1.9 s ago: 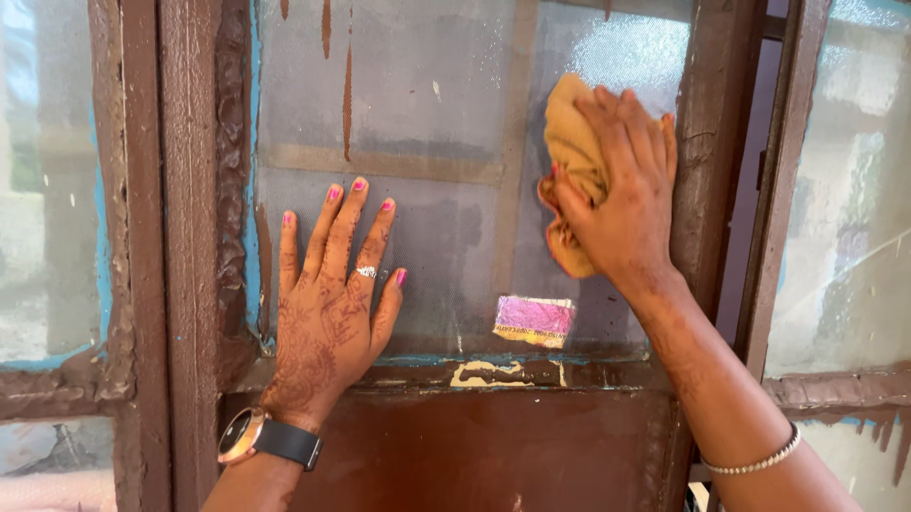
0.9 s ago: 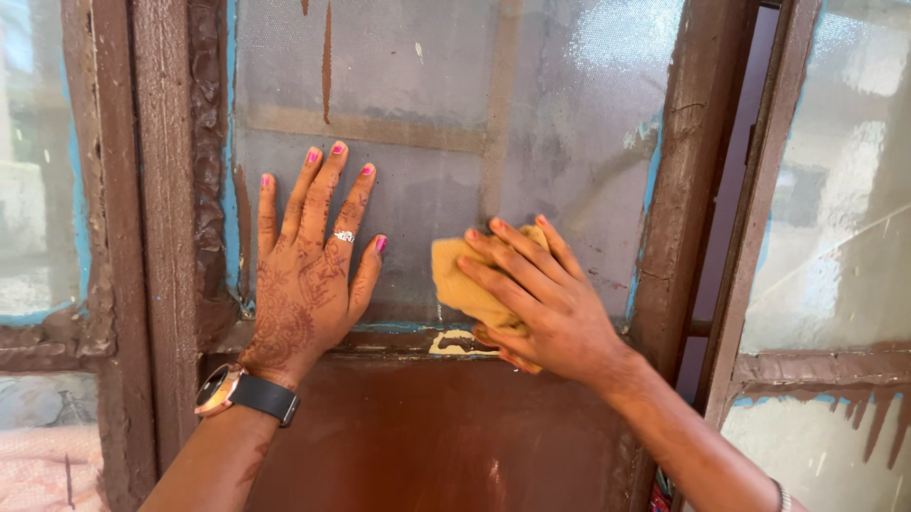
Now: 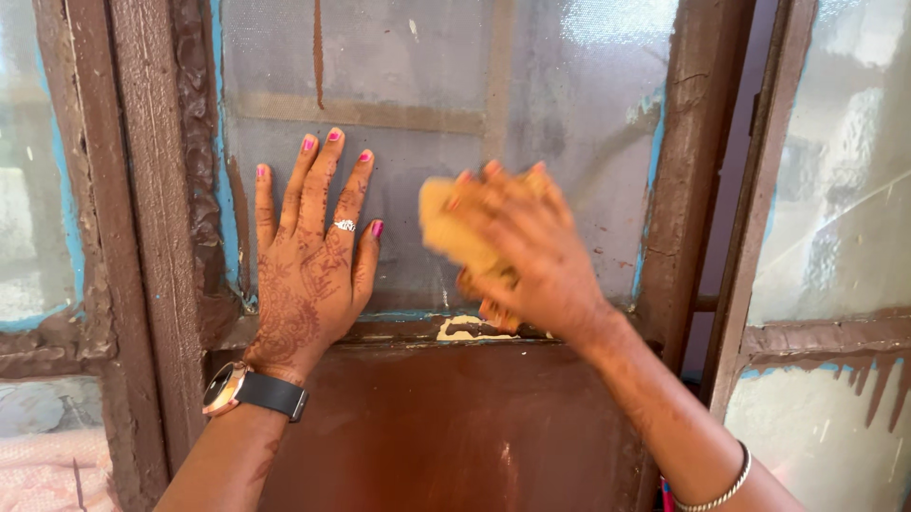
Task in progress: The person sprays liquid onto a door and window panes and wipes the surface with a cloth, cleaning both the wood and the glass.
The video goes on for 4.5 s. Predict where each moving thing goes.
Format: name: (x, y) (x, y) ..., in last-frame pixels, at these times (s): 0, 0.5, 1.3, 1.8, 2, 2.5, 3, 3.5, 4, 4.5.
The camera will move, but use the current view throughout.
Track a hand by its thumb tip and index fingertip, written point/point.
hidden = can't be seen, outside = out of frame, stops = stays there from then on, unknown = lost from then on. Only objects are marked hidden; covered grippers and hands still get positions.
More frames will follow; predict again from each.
yellow-tan cleaning cloth: (467, 235) (429, 180) (438, 252) (470, 251) (398, 335) (522, 325) (455, 351) (441, 365) (574, 364) (440, 359)
left hand: (372, 225)/(364, 154) (372, 225)/(365, 154) (356, 253)/(353, 183) (355, 255)/(354, 186) (356, 253)/(353, 187) (351, 255)/(352, 188) stops
right hand: (469, 271)/(450, 210) (429, 202)/(428, 125) (447, 275)/(435, 207) (459, 284)/(460, 214) (408, 361)/(395, 284) (500, 356)/(507, 286) (461, 398)/(443, 326) (443, 402)/(440, 326) (556, 381)/(563, 314) (443, 405)/(430, 328)

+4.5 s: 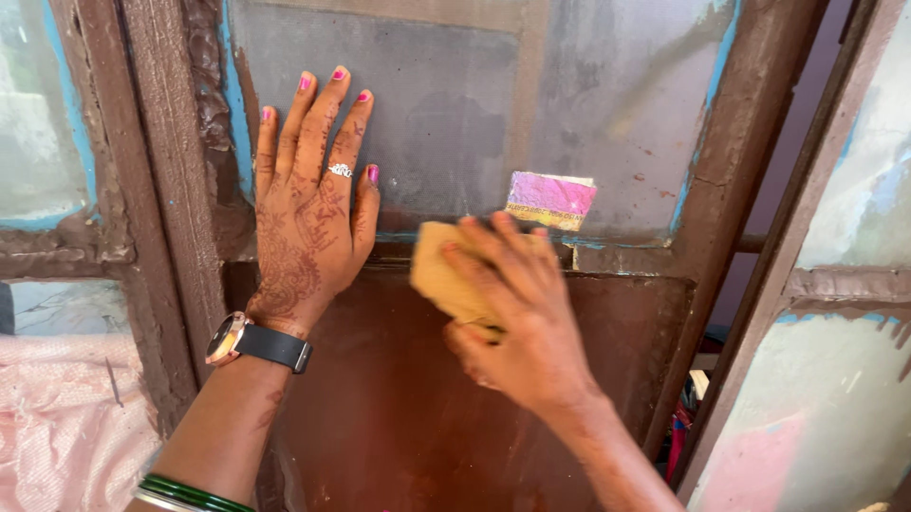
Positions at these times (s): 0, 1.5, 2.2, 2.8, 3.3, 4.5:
yellow-tan cleaning cloth: (458, 282) (509, 362) (532, 351) (506, 361) (497, 360) (482, 375)
left hand: (364, 171)/(364, 94) (366, 238)/(369, 174) (374, 255)/(370, 196) (390, 319)/(395, 276) stops
right hand: (460, 329)/(449, 248) (500, 392)/(499, 337) (510, 373)/(523, 320) (495, 381)/(510, 330) (494, 372)/(509, 324) (481, 398)/(489, 346)

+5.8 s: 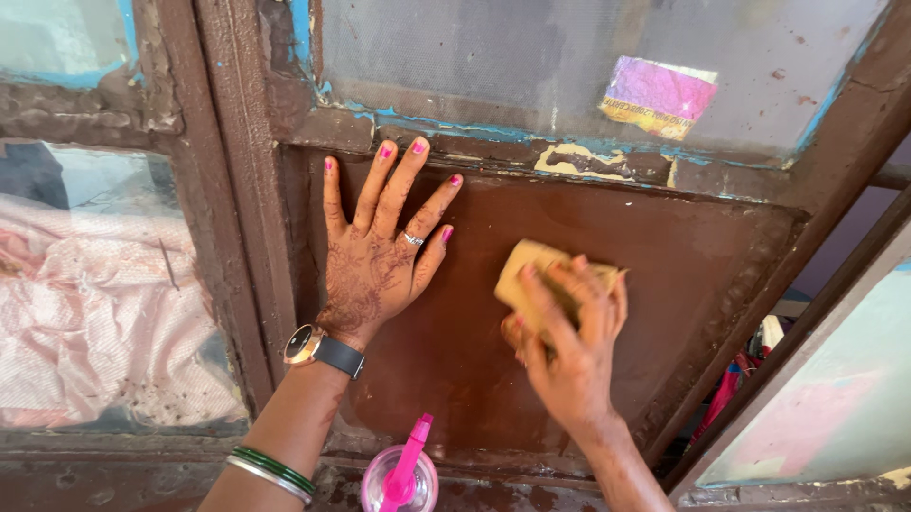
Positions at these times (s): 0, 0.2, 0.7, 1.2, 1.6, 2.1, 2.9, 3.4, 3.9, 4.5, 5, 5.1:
yellow-tan cleaning cloth: (538, 289) (553, 336) (533, 283) (602, 294) (608, 341) (601, 268) (560, 270) (490, 314) (499, 265) (521, 235) (565, 290) (592, 267)
left hand: (447, 225)/(459, 176) (449, 225)/(460, 176) (447, 226)/(459, 177) (448, 224)/(459, 177) (447, 225)/(458, 178) (447, 224)/(458, 176) (433, 222)/(454, 179) (411, 214)/(420, 177) (391, 215)/(408, 169) (390, 219)/(419, 173) (392, 215)/(407, 163) (391, 216)/(405, 161)
right hand: (539, 322)/(543, 274) (547, 363)/(539, 326) (539, 316)/(533, 274) (603, 322)/(598, 276) (597, 354)/(615, 312) (583, 286)/(595, 236) (549, 308)/(541, 266) (485, 346)/(476, 308) (504, 304)/(490, 256) (520, 270)/(521, 222) (566, 318)/(564, 276) (579, 282)/(591, 237)

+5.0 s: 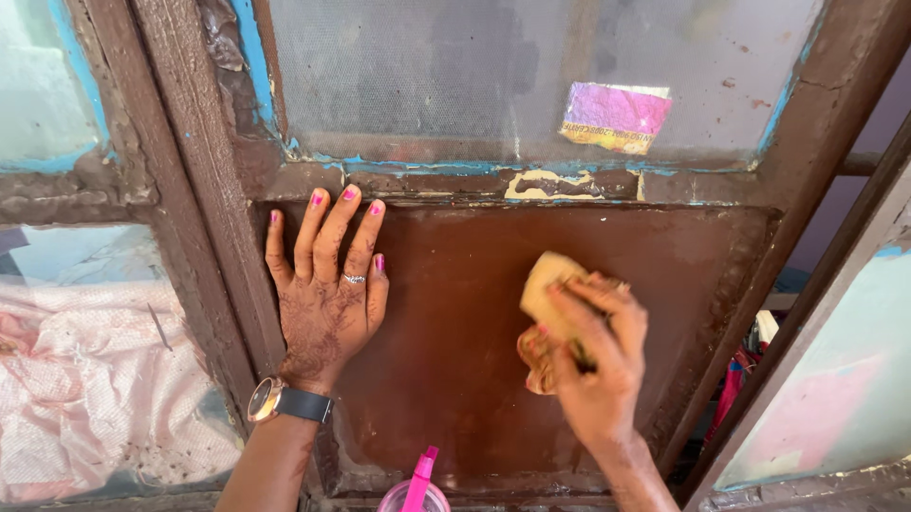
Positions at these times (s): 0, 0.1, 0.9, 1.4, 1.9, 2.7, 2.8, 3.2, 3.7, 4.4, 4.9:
yellow-tan cleaning cloth: (552, 310) (572, 287) (566, 223) (472, 215) (405, 230) (471, 298) (460, 332) (525, 406) (522, 430) (598, 285) (611, 212)
pink spray bottle: (416, 494) (416, 494) (416, 494) (416, 494) (416, 494) (416, 494) (416, 494) (416, 494) outside (462, 452) (457, 386)
left hand: (373, 256)/(380, 205) (372, 256)/(378, 204) (376, 259)/(374, 203) (376, 259)/(373, 203) (377, 266)/(367, 204) (379, 267)/(372, 206) (388, 292)/(372, 230) outside/(405, 427) outside/(467, 463) (496, 406)/(490, 370) (486, 337)/(479, 328)
right hand: (557, 338)/(548, 297) (563, 303)/(567, 260) (553, 255)/(544, 194) (485, 269)/(457, 210) (430, 281)/(394, 222) (486, 338)/(466, 297) (475, 374)/(452, 338) (525, 442)/(510, 406) (525, 462)/(509, 422) (593, 325)/(584, 274) (602, 252)/(607, 184)

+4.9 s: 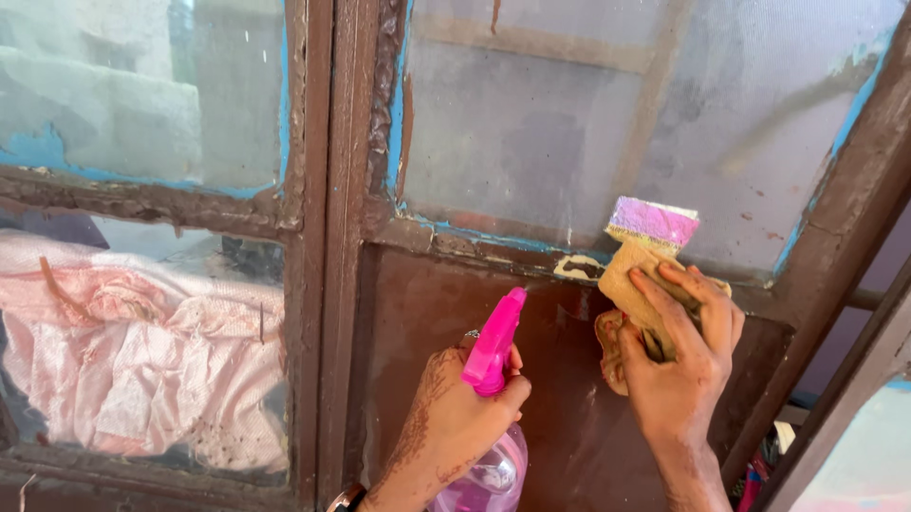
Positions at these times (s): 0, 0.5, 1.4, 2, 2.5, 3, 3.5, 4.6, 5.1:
yellow-tan cleaning cloth: (638, 299) (560, 274) (703, 330) (487, 325) (596, 440) (547, 372) (538, 483) (574, 421) (549, 434)
pink spray bottle: (487, 420) (454, 390) (439, 417) (425, 404) (439, 434) (435, 492) outside outside outside
left hand: (519, 381)/(515, 373) (484, 359)/(482, 357) (477, 367)/(476, 362) (454, 365)/(454, 351) (466, 397)/(465, 386) (461, 462)/(466, 424) outside/(452, 494) (363, 433)/(328, 378) (442, 399)/(427, 349)
right hand: (627, 331)/(636, 275) (549, 310)/(555, 256) (694, 352)/(705, 301) (488, 371)/(482, 327) (591, 470)/(589, 431) (541, 402)/(542, 362) outside/(525, 481) (571, 450)/(575, 402) (542, 459)/(545, 416)

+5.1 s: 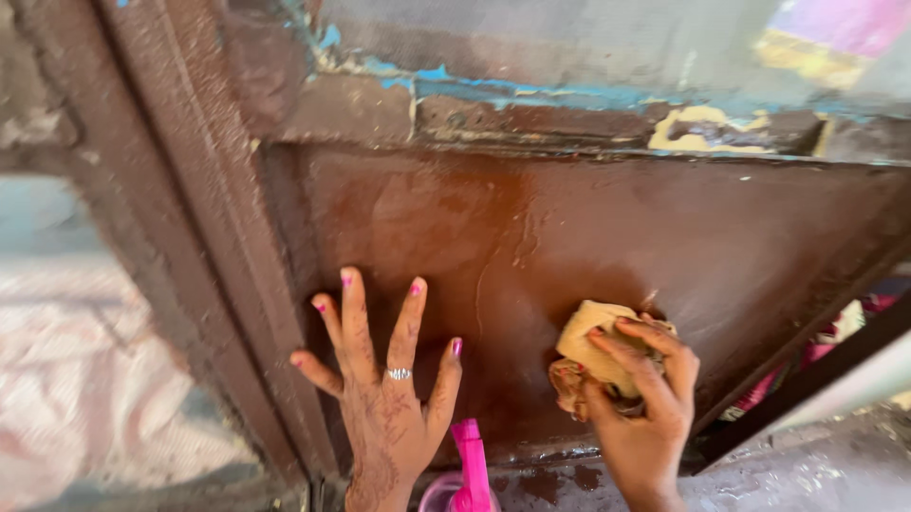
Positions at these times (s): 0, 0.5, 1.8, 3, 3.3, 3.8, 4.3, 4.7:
yellow-tan cleaning cloth: (598, 353) (605, 332) (593, 343) (572, 331) (625, 349) (603, 358) (611, 349) (632, 314)
left hand: (456, 345)/(420, 286) (444, 330)/(415, 286) (493, 358)/(417, 277) (492, 375)/(443, 264) (492, 372)/(445, 263) (488, 373)/(444, 270) stops
right hand: (589, 378)/(595, 335) (601, 361)/(614, 312) (586, 371)/(597, 326) (570, 361)/(583, 315) (609, 376)/(622, 330) (598, 381)/(604, 339) (609, 372)/(619, 326) (618, 343)/(632, 295)

